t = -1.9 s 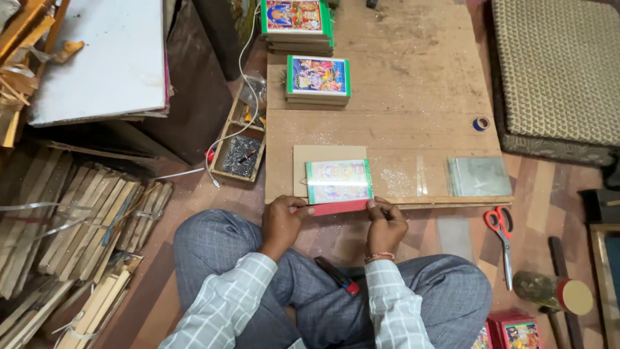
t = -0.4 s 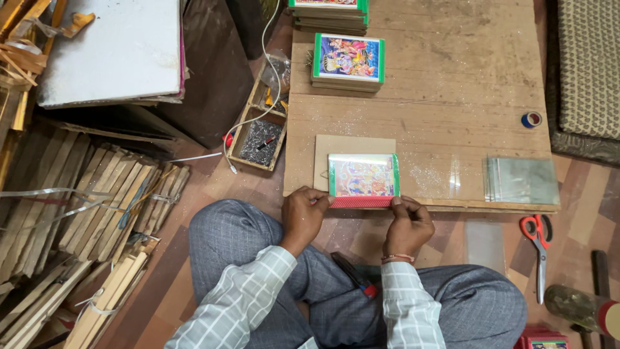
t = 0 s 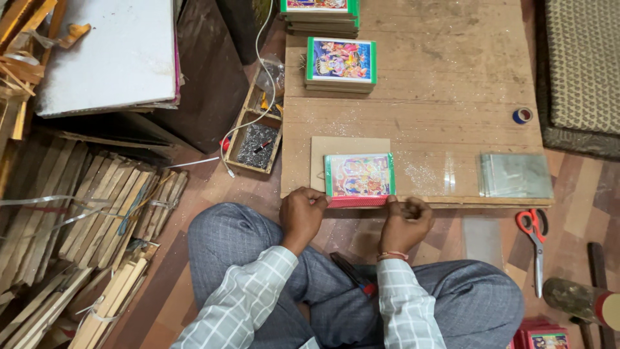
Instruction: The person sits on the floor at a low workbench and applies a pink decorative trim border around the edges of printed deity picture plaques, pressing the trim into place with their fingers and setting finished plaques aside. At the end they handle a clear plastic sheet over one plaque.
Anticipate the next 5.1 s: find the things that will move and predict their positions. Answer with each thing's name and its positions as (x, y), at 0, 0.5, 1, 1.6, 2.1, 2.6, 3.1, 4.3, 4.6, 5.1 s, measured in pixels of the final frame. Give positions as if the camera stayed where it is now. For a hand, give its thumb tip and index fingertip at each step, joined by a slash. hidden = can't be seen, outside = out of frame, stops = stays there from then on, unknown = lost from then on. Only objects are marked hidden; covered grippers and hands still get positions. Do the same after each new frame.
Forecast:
left hand: (328, 197)/(323, 199) (321, 195)/(316, 196) (325, 201)/(321, 202) (318, 202)/(318, 201) (346, 207)/(350, 177) (347, 207)/(352, 179) (350, 205)/(354, 179) (369, 193)/(345, 180) (337, 165)/(332, 154) (334, 159)/(333, 160)
right hand: (392, 197)/(402, 199) (382, 198)/(390, 190) (332, 233)/(331, 203) (364, 218)/(366, 200) (373, 211)/(372, 203) (377, 203)/(384, 184) (375, 204)/(384, 187) (367, 216)/(374, 204) (385, 200)/(385, 190) (386, 187)/(388, 183)

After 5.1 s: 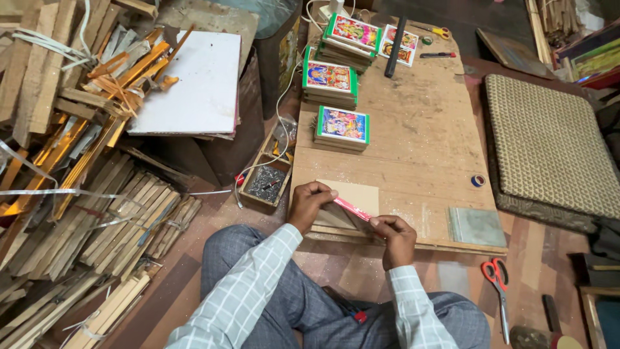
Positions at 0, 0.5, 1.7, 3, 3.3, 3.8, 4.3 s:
roll of pink trim tape: (376, 239) (381, 237) hidden hidden hidden (354, 264) (351, 262)
left hand: (334, 194)/(333, 195) (336, 192)/(331, 198) (341, 212)/(352, 202) (327, 200)/(330, 196) (324, 194)/(329, 190) (351, 276)/(349, 270) (347, 248)/(345, 247)
right hand: (376, 221)/(377, 219) (379, 219)/(379, 218) (359, 223)/(368, 202) (380, 222)/(390, 210) (374, 220)/(371, 214) (367, 244)/(364, 241) (363, 245)/(361, 245)

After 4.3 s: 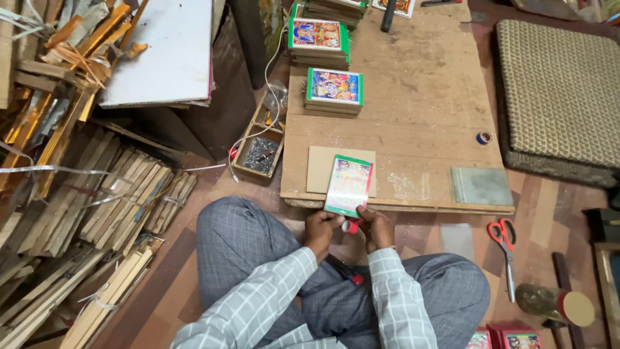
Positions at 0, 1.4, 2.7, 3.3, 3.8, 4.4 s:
left hand: (345, 213)/(344, 212) (320, 213)/(314, 214) (329, 212)/(323, 212) (330, 212)/(325, 216) (332, 215)/(329, 217) (341, 216)/(340, 209)

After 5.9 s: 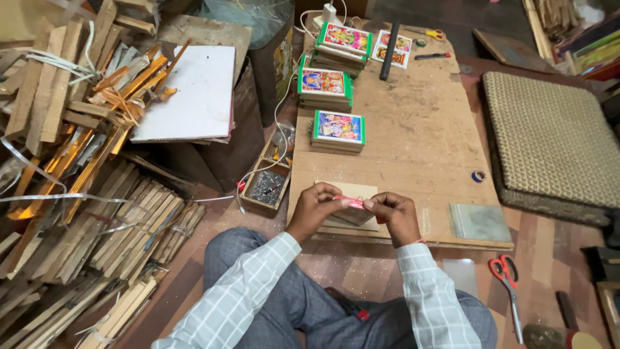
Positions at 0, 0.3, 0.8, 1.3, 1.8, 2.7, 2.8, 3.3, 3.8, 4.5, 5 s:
black and red utility knife: (348, 304) (348, 304) (348, 304) (348, 304) (348, 276) (376, 246) (376, 245) (373, 236) (374, 233) (362, 240) (367, 259)
left hand: (346, 203)/(341, 197) (343, 198)/(342, 200) (338, 197)/(340, 199) (339, 198)/(339, 200) (340, 199)/(341, 201) (343, 203)/(343, 207) (344, 203)/(344, 206) (344, 200)/(344, 204) (345, 201)/(345, 205) stops
right hand: (368, 203)/(369, 207) (368, 202)/(370, 206) (348, 216)/(349, 200) (379, 228)/(382, 222) (356, 287)/(355, 280) (378, 258)/(385, 240) (377, 259)/(385, 240) (376, 253)/(383, 233) (379, 246)/(386, 227) (363, 257)/(371, 237) (364, 275)/(374, 259)

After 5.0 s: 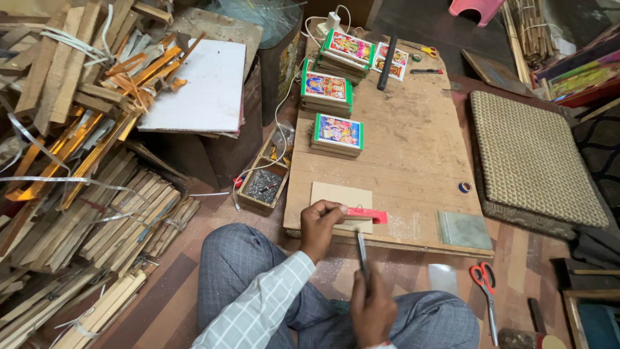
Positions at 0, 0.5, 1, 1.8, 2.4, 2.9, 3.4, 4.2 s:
black and red utility knife: (363, 260) (331, 306) stops
left hand: (344, 209)/(343, 211) (339, 209)/(341, 210) (344, 210)/(345, 210) (344, 204)/(345, 205) (349, 211)/(350, 204) (346, 211)/(344, 204) (344, 211)/(344, 207) (344, 213)/(357, 200)
right hand: (359, 276)/(369, 261) (371, 224)/(379, 213) (365, 217)/(364, 216) (365, 221)/(364, 213) (363, 216)/(363, 210) (365, 215)/(368, 203) (329, 242)/(335, 236) (331, 246)/(337, 239)

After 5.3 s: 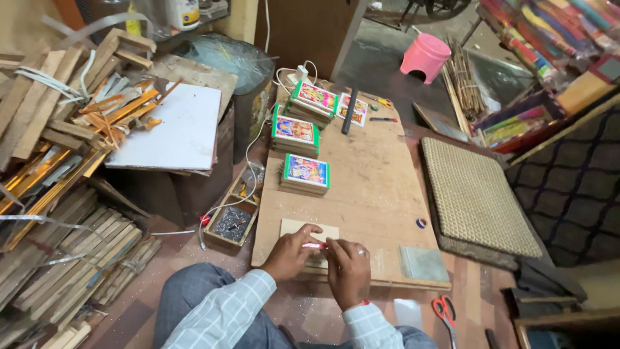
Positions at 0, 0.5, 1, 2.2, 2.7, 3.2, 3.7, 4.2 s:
green-edged deity picture plaque: (316, 252) (315, 252) (323, 255) (306, 265) (307, 265) (308, 268) stops
roll of pink trim tape: hidden hidden hidden (317, 304) (275, 285) hidden hidden hidden
left hand: (311, 248)/(320, 230) (309, 248)/(317, 230) (314, 252)/(322, 246) (319, 317)/(316, 311) (280, 295)/(273, 293) (282, 285)/(274, 274) (282, 286)/(279, 280) (284, 280)/(279, 282)
right hand: (327, 250)/(330, 239) (324, 250)/(323, 241) (331, 255)/(330, 248) (326, 281)/(324, 285) (327, 281)/(328, 286) (338, 279)/(339, 289) (334, 296)/(338, 290) (335, 294)/(338, 289)

